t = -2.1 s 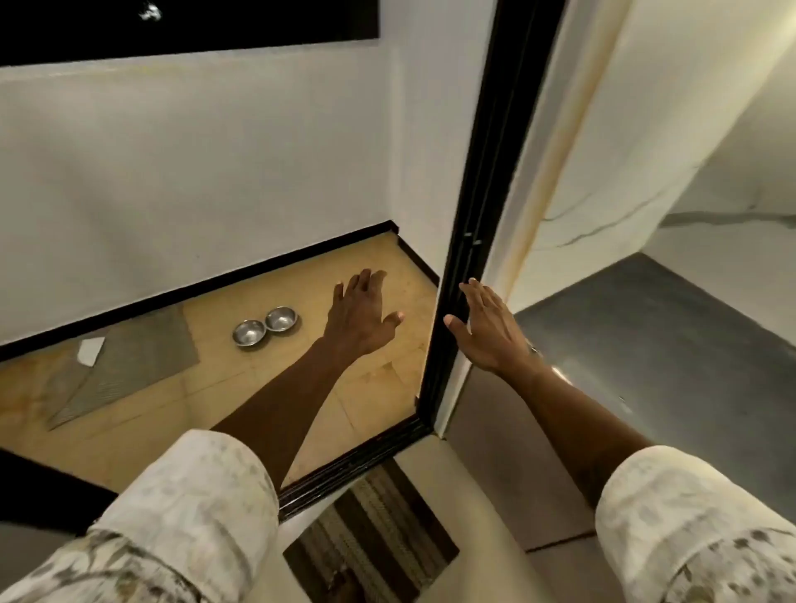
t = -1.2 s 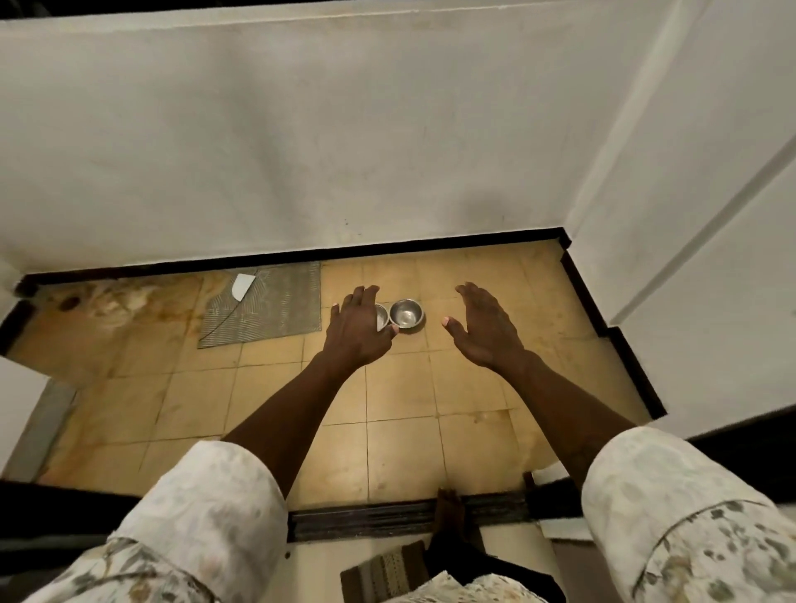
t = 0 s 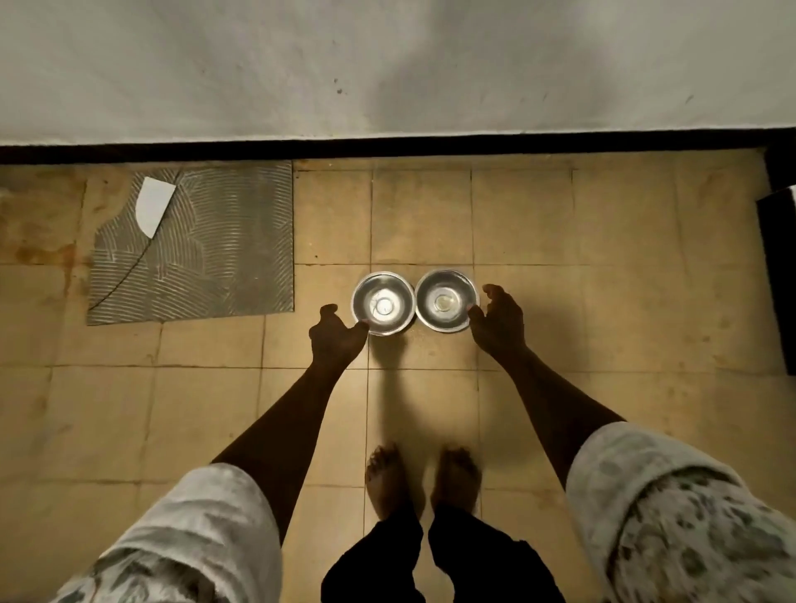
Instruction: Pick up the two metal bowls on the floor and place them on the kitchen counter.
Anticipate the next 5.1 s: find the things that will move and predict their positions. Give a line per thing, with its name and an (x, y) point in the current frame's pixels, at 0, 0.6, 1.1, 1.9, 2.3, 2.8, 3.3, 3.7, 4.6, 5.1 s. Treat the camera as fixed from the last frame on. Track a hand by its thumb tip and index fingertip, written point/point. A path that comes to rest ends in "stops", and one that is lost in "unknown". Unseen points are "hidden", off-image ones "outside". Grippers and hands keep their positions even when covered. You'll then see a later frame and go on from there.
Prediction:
steel bowl: (383, 303) (384, 303) (369, 312) outside outside hidden hidden hidden hidden hidden
steel bowl: (445, 300) (447, 300) (485, 311) outside outside hidden hidden hidden hidden hidden
left hand: (367, 321)/(333, 310) (374, 326)/(362, 322) (346, 350)/(326, 330) outside unknown
right hand: (468, 307)/(485, 292) (467, 314)/(475, 309) (522, 345)/(529, 334) outside unknown

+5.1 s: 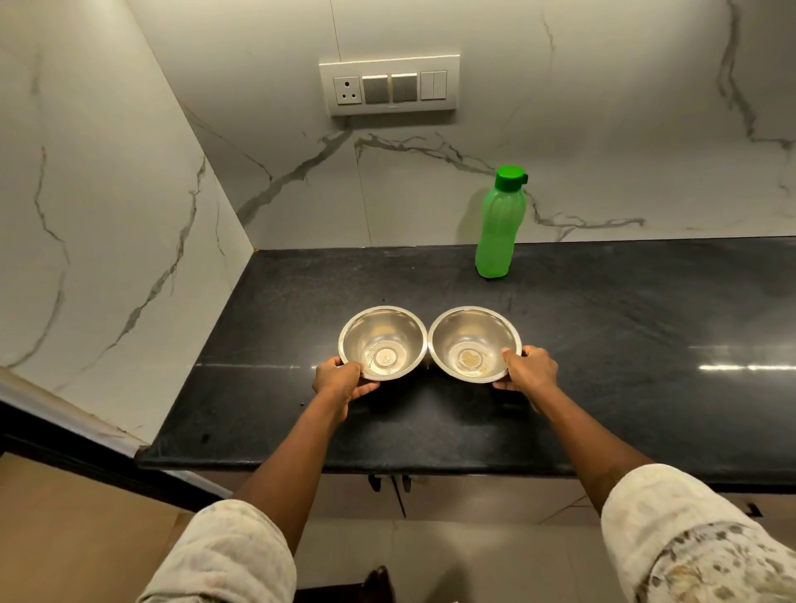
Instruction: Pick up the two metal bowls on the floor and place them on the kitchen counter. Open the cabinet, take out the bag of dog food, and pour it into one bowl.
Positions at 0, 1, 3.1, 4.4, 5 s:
yellow dog food bag: hidden hidden outside outside (497, 229)
left hand: (361, 375)/(354, 365) (424, 65)/(417, 74) outside outside (472, 293)/(455, 266)
right hand: (505, 356)/(508, 361) (425, 130)/(442, 73) outside outside (493, 271)/(495, 249)

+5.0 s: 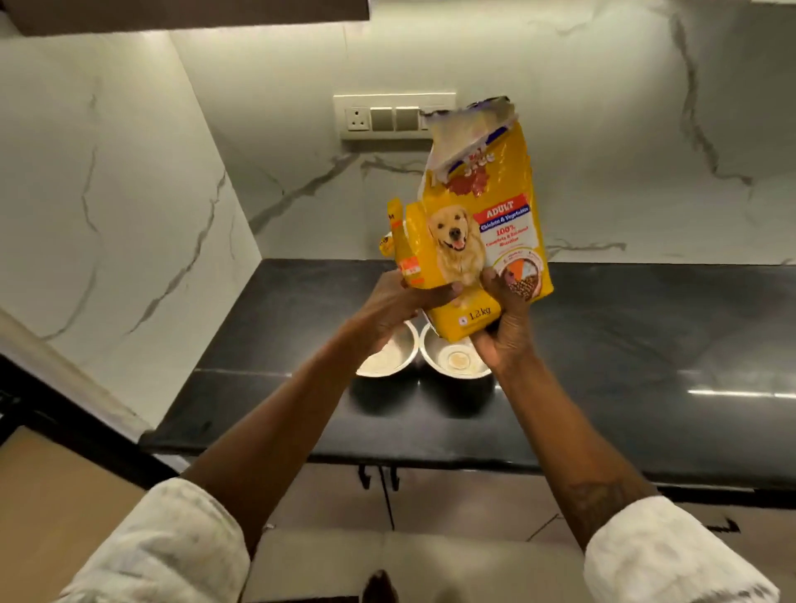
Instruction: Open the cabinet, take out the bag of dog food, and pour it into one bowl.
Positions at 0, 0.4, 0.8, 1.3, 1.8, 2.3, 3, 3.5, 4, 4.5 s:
yellow dog food bag: (475, 230) (517, 284) (534, 306) (525, 306) (520, 301) (523, 300) (520, 288) (522, 284) (525, 278) (527, 276)
left hand: (456, 288)/(443, 267) (420, 332)/(410, 330) (439, 363)/(428, 369) (447, 366)/(440, 368) stops
right hand: (475, 270)/(479, 255) (524, 329)/(539, 305) (545, 346)/(562, 325) (543, 338)/(552, 311) (540, 331)/(546, 305) (543, 330)/(549, 301) (542, 316)/(547, 285) (547, 309)/(552, 278) (550, 302)/(558, 273) (553, 296)/(560, 266)

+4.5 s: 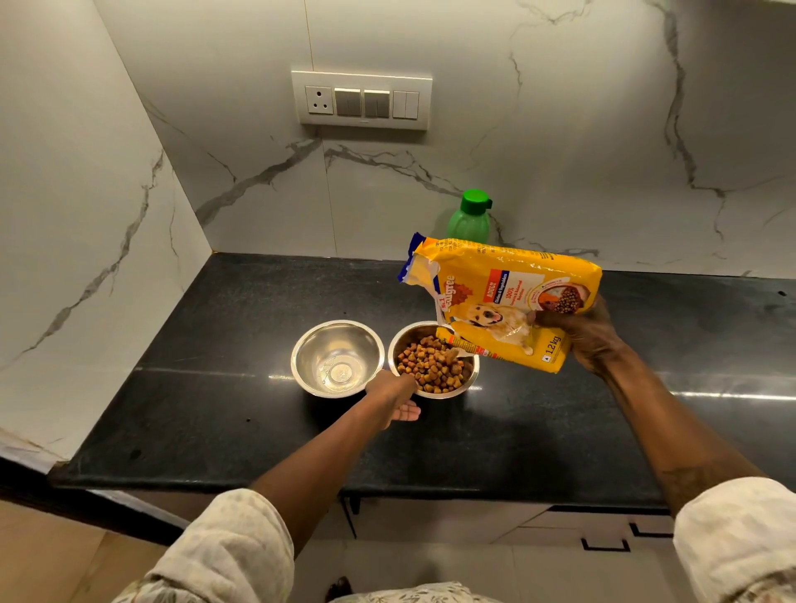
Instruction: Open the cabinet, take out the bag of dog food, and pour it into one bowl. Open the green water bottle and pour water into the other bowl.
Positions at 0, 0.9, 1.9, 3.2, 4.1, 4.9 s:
yellow dog food bag: (505, 300) (530, 298) (511, 152) outside outside outside
green water bottle: (468, 228) (468, 228) (468, 228) (468, 228) (468, 228) (489, 227)
green bottle cap: (475, 200) (475, 200) (475, 200) (475, 200) (475, 200) (493, 203)
left hand: (413, 386)/(402, 382) (410, 393)/(401, 396) (500, 281)/(462, 232) outside (460, 169)/(452, 131) (495, 220)/(480, 213)
right hand: (531, 320)/(538, 283) (546, 332)/(556, 301) (549, 217)/(531, 198) outside (482, 175)/(509, 146) (456, 242)/(480, 218)

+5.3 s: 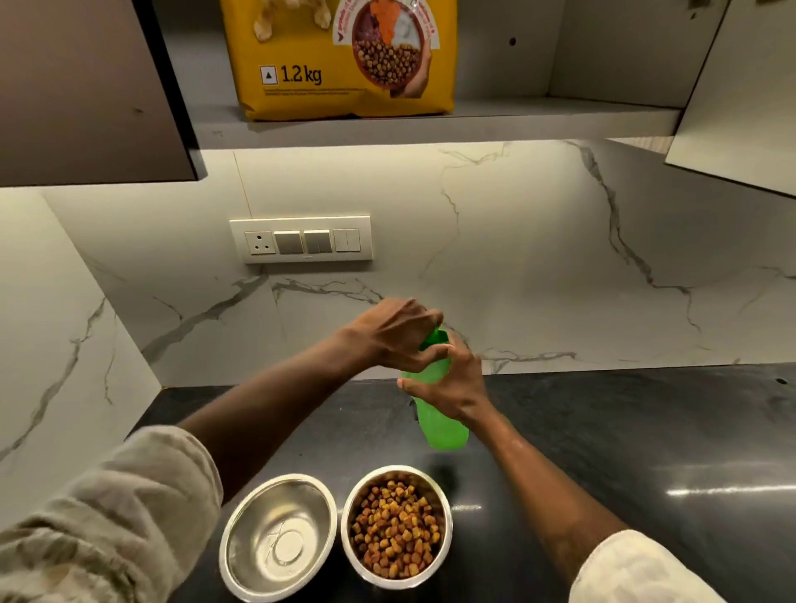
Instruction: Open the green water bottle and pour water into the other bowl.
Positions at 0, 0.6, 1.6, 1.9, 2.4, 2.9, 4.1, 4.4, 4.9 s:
green water bottle: (438, 398) (370, 432) (299, 480) (304, 484) (347, 486) (370, 483) (381, 481) (384, 479) (383, 473)
green bottle cap: (433, 338) (330, 385) (249, 452) (241, 470) (211, 507) (225, 518) (227, 518) (229, 516) (232, 512)
left hand: (451, 346)/(427, 333) (364, 370)/(351, 333) (259, 419)/(245, 402) (261, 473)/(251, 450) (226, 488)/(215, 487) (238, 520)/(235, 506) (241, 519)/(238, 504) (242, 519)/(239, 504) (247, 513)/(244, 499)
right hand: (398, 379)/(423, 352) (329, 423)/(356, 355) (268, 499)/(277, 421) (269, 513)/(277, 432) (292, 534)/(291, 460) (333, 531)/(311, 467) (347, 531)/(318, 465) (347, 529)/(319, 462) (348, 523)/(321, 458)

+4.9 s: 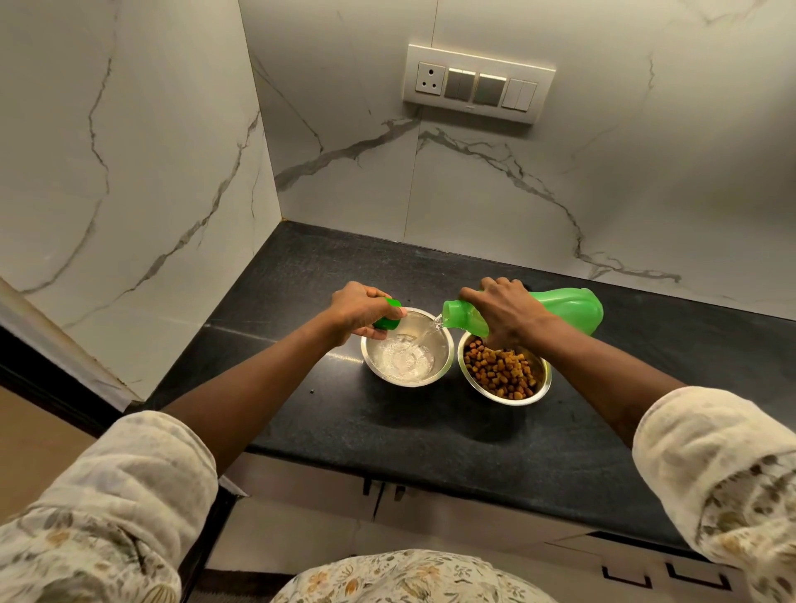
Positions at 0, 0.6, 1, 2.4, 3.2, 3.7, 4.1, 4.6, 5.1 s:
green water bottle: (525, 313) (528, 304) (530, 300) (536, 286) (541, 274) (532, 285) (501, 303) (542, 303) (577, 287)
green bottle cap: (387, 315) (394, 307) (398, 306) (397, 305) (405, 298) (412, 290) (448, 262) (521, 250) (563, 238)
left hand: (402, 316)/(394, 308) (411, 303)/(401, 300) (414, 301)/(403, 299) (414, 300)/(403, 297) (422, 291)/(408, 293) (426, 282)/(411, 285) (465, 255)/(448, 254) (535, 265)/(540, 254) (582, 239)/(574, 227)
right hand: (483, 345)/(463, 293) (482, 337)/(462, 284) (485, 333)/(463, 278) (494, 320)/(468, 268) (503, 306)/(472, 257) (491, 311)/(467, 257) (467, 315)/(464, 256) (506, 299)/(516, 239) (541, 287)/(555, 232)

